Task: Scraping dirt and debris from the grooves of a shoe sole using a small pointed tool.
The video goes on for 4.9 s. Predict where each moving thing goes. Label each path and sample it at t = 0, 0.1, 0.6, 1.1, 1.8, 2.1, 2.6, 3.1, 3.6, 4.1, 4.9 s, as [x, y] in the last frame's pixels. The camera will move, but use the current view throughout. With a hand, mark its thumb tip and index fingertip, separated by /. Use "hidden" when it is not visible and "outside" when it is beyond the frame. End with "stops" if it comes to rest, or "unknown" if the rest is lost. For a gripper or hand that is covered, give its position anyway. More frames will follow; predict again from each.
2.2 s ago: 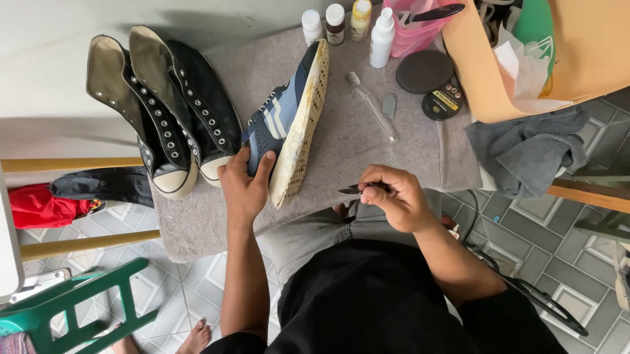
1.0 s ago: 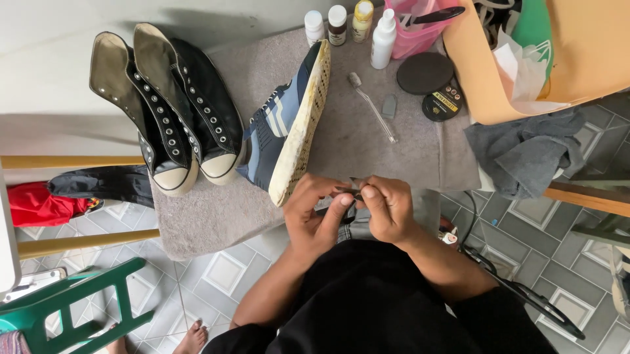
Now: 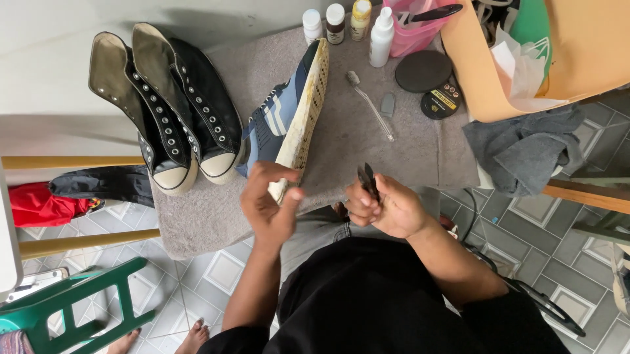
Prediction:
blue sneaker with cream sole: [288, 122] [288, 122] [285, 121] [252, 56] outside outside outside outside outside outside outside
small black thread snips: [370, 184] [372, 179] [393, 163] [420, 133] [398, 52] [369, 37] [353, 58] [318, 92] [355, 60] [365, 51] [356, 49]
left hand: [303, 188]/[298, 174] [278, 176]/[267, 162] [286, 179]/[239, 121] [244, 171]/[179, 89] [232, 95]/outside [230, 86]/outside [224, 79]/outside [222, 84]/outside [213, 87]/outside [208, 89]/outside [210, 85]/outside
right hand: [377, 177]/[369, 206] [378, 173]/[376, 199] [386, 170]/[379, 169] [399, 133]/[394, 115] [401, 41]/[406, 27] [375, 33]/[381, 26] [350, 69]/[363, 55] [289, 81]/[278, 67] [312, 58]/[322, 42] [325, 62]/[334, 38] [319, 57]/[319, 37]

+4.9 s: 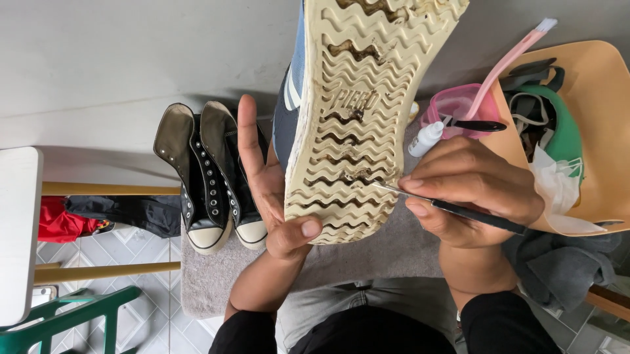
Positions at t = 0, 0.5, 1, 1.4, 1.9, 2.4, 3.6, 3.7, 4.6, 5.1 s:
blue sneaker with cream sole: [348, 93] [346, 93] [347, 98] [351, 96] [348, 94] [350, 91] [374, 98] [381, 100] [397, 106] [383, 103]
small black thread snips: [449, 206] [448, 201] [449, 190] [457, 201] [450, 193] [462, 211] [434, 237] [436, 242] [404, 221] [408, 230]
left hand: [316, 219]/[241, 103] [316, 216]/[245, 97] [315, 225]/[237, 101] [319, 224]/[236, 102] [317, 222]/[237, 99] [316, 220]/[240, 96] [336, 233]/[222, 98] [340, 230]/[224, 98] [342, 218]/[257, 86] [328, 231]/[236, 98]
right hand: [411, 204]/[412, 185] [411, 202]/[409, 183] [415, 202]/[409, 181] [422, 190]/[421, 177] [412, 196]/[415, 178] [425, 208]/[423, 192] [425, 252]/[429, 222] [409, 251]/[422, 218] [400, 223]/[399, 206] [402, 230]/[403, 212]

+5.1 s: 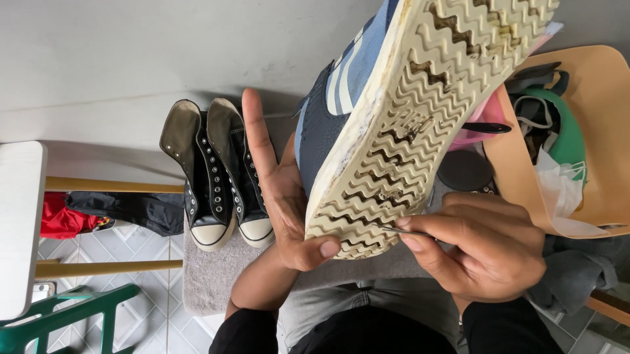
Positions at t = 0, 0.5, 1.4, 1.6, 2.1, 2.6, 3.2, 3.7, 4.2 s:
blue sneaker with cream sole: [392, 106] [374, 97] [325, 96] [333, 90] [341, 98] [340, 96] [364, 99] [357, 102] [376, 98]
small black thread snips: [413, 233] [409, 226] [409, 198] [409, 190] [401, 221] [392, 216] [405, 219] [411, 216] [420, 212]
left hand: [335, 234]/[243, 98] [349, 228]/[228, 112] [382, 228]/[216, 218] [404, 202]/[402, 220] [345, 242]/[204, 147] [330, 240]/[199, 138] [340, 235]/[220, 114] [338, 236]/[208, 127] [355, 227]/[236, 108]
right hand: [408, 233]/[408, 215] [403, 221]/[402, 210] [408, 203]/[401, 183] [405, 195]/[399, 176] [395, 218]/[394, 201] [387, 218]/[386, 200] [393, 215]/[391, 201] [392, 213]/[389, 199] [397, 207]/[398, 203]

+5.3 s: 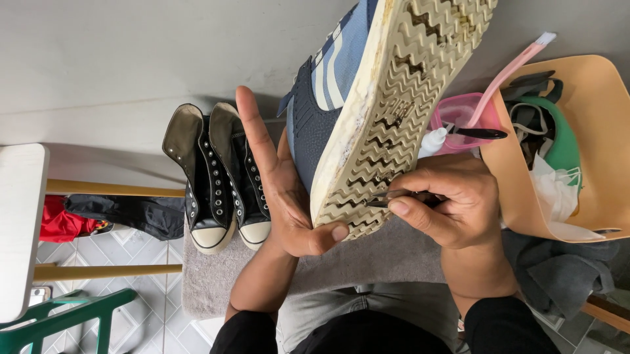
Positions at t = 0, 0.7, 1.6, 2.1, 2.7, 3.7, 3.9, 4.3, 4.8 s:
blue sneaker with cream sole: [372, 96] [383, 107] [374, 101] [383, 103] [379, 101] [369, 99] [369, 99] [376, 103] [380, 102]
small black thread snips: [415, 197] [421, 223] [403, 202] [406, 209] [412, 199] [406, 191] [414, 216] [412, 206] [416, 208]
left hand: [345, 216]/[235, 97] [345, 242]/[225, 119] [351, 223]/[235, 104] [355, 223]/[250, 97] [354, 218]/[243, 95] [353, 218]/[234, 99] [347, 213]/[236, 90] [352, 225]/[233, 104] [355, 224]/[238, 105]
right hand: [393, 200]/[390, 195] [399, 223]/[398, 216] [389, 204]/[392, 186] [391, 208]/[393, 187] [387, 201]/[389, 188] [388, 195]/[391, 182] [409, 216]/[407, 204] [391, 208]/[399, 188] [387, 208]/[398, 191]

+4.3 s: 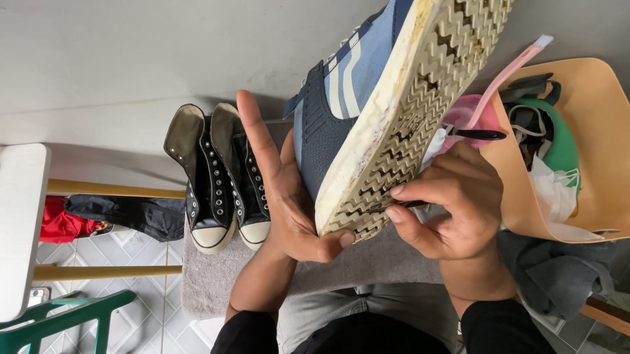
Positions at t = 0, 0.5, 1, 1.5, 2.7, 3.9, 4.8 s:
left hand: [353, 222]/[236, 103] [356, 221]/[241, 104] [354, 212]/[246, 96] [348, 221]/[237, 100] [354, 219]/[241, 103] [352, 224]/[223, 114] [353, 226]/[239, 114]
right hand: [391, 206]/[399, 187] [387, 206]/[398, 189] [388, 202]/[401, 189] [393, 202]/[411, 191] [387, 207]/[396, 198] [391, 202]/[408, 194] [380, 207]/[400, 195]

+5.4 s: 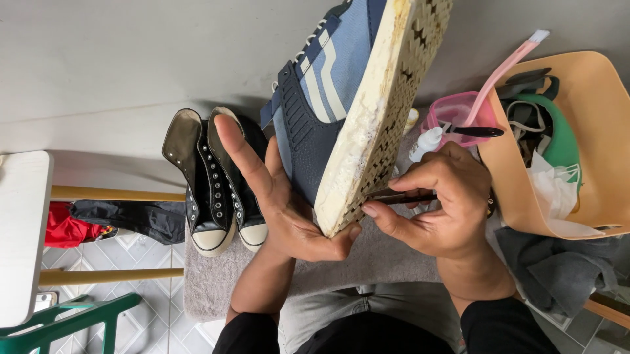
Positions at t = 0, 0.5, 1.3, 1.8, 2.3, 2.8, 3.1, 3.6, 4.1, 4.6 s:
blue sneaker with cream sole: [348, 100] [343, 100] [336, 103] [341, 118] [348, 109] [347, 103] [342, 102] [341, 103] [331, 105] [327, 98]
small black thread snips: [406, 198] [404, 194] [394, 192] [433, 214] [445, 214] [404, 214] [402, 212] [405, 205] [400, 196] [390, 240]
left hand: [354, 213]/[225, 132] [352, 212]/[205, 148] [348, 209]/[203, 159] [338, 248]/[173, 196] [316, 245]/[195, 120] [334, 232]/[198, 132] [342, 227]/[197, 139] [353, 224]/[201, 156] [345, 215]/[208, 183] [347, 215]/[190, 155]
right hand: [366, 205]/[399, 187] [370, 205]/[397, 184] [372, 204]/[396, 183] [418, 226]/[452, 191] [412, 235]/[444, 193] [363, 217]/[394, 198] [361, 214]/[390, 196] [364, 211]/[391, 195] [365, 205]/[391, 198] [364, 258]/[389, 236]

